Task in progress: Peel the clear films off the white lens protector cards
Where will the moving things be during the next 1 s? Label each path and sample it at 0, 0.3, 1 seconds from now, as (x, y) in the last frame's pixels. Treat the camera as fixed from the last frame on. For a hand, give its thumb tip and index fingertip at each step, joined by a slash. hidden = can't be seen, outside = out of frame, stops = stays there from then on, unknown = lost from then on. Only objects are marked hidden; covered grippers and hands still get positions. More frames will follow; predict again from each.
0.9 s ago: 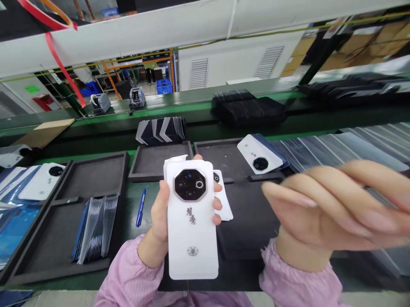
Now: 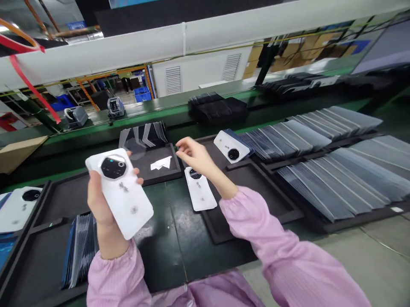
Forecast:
stack of white phone back covers: (122, 193) (116, 194) (144, 198)
small white wiping cloth: (161, 163) (168, 167) (192, 183)
left hand: (94, 168)/(124, 154) (85, 168)/(125, 156) (119, 175)/(152, 160)

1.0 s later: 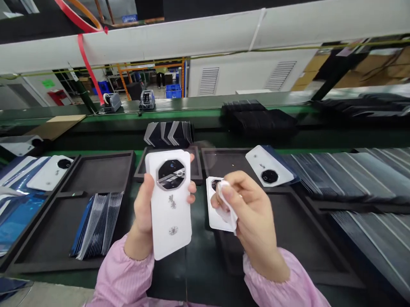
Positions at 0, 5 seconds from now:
stack of white phone back covers: (170, 203) (175, 225)
left hand: (151, 170)/(185, 161) (144, 177)/(190, 164)
right hand: (220, 185)/(224, 193) (189, 141)/(191, 151)

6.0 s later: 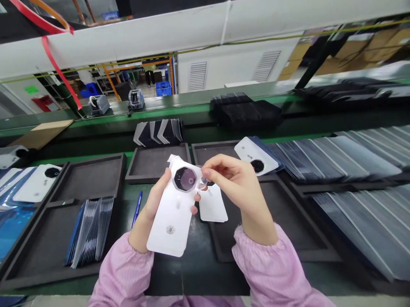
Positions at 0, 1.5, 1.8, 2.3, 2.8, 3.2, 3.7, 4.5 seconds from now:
stack of white phone back covers: (174, 207) (172, 207) (154, 200) (127, 199) (107, 210) (104, 212) (115, 208) (118, 191)
clear lens film: (201, 177) (181, 180) (156, 169) (120, 164) (102, 171) (96, 175) (107, 172) (111, 162)
small red tape piece: hidden hidden hidden (66, 32) (59, 25) (82, 172) (90, 177) (96, 167)
left hand: (171, 166)/(200, 177) (166, 171)/(195, 179) (140, 161)/(169, 164) (100, 159)/(134, 153) (71, 167)/(124, 153) (73, 167)/(108, 164) (87, 167)/(125, 165) (91, 165)/(121, 153)
right hand: (200, 170)/(203, 176) (201, 164)/(214, 150) (188, 136)/(194, 134) (94, 53)/(83, 48) (69, 29)/(70, 37) (89, 168)/(93, 175) (96, 169)/(100, 177) (122, 195)/(130, 163)

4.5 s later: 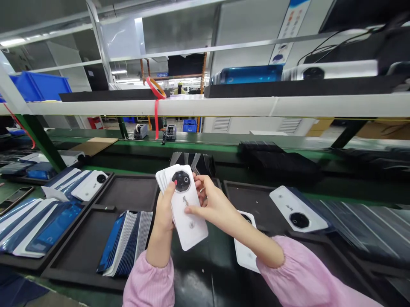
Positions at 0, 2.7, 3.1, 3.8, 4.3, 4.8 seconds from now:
stack of white phone back covers: (183, 206) (174, 221) (181, 225) (244, 251) (242, 247) (242, 243)
clear lens film: hidden (170, 193) (180, 196) (253, 225) hidden hidden
left hand: (175, 180)/(189, 176) (138, 187)/(162, 179) (165, 180)/(195, 182) (251, 220)/(260, 220) (255, 225)/(265, 228) (257, 231)/(261, 219)
right hand: (185, 210)/(191, 185) (118, 78)/(116, 72) (138, 127)/(139, 128) (256, 221)/(250, 211) (260, 223)/(266, 227) (258, 225)/(267, 231)

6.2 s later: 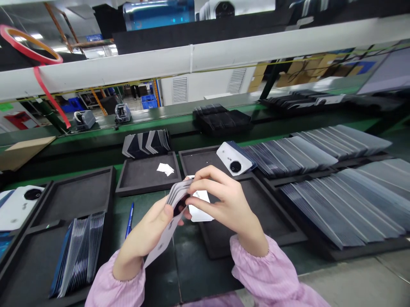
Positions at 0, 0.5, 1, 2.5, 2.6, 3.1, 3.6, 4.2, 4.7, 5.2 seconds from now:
stack of white phone back covers: (169, 222) (168, 222) (156, 219) (155, 225) (155, 225) (160, 228) (164, 226) (162, 227) (163, 232) (162, 234)
clear lens film: (180, 206) (181, 205) (217, 194) (227, 159) (227, 158) (225, 168) (234, 161) stops
left hand: (173, 200)/(193, 204) (176, 199)/(192, 196) (129, 183)/(176, 183) (128, 187)/(173, 185) (128, 188)/(174, 185) (132, 190)/(181, 190) (135, 190)/(180, 185) stops
right hand: (187, 194)/(190, 195) (186, 193)/(193, 198) (224, 183)/(234, 181) (224, 168)/(237, 163) (224, 168)/(237, 163) (225, 170)/(236, 166) (226, 171)/(233, 167) stops

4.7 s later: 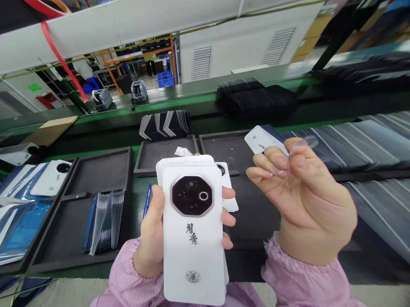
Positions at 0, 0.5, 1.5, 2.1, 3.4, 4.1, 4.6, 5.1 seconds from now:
stack of white phone back covers: (192, 229) (193, 233) (191, 229) (176, 194) (193, 241) stops
clear lens film: (306, 143) (304, 144) (304, 144) (300, 141) (298, 144) (293, 144) (291, 145) (295, 145)
left hand: (156, 179)/(211, 176) (158, 180)/(214, 179) (154, 183)/(208, 175) (142, 162)/(186, 156) (153, 190)/(218, 194) (153, 191)/(218, 195) (155, 190)/(219, 192) (155, 189)/(223, 199)
right hand: (288, 161)/(293, 155) (286, 160)/(291, 156) (285, 160)/(293, 155) (285, 158)/(291, 152) (282, 160)/(289, 155) (276, 161)/(286, 155) (274, 160)/(284, 154) (279, 160)/(286, 155)

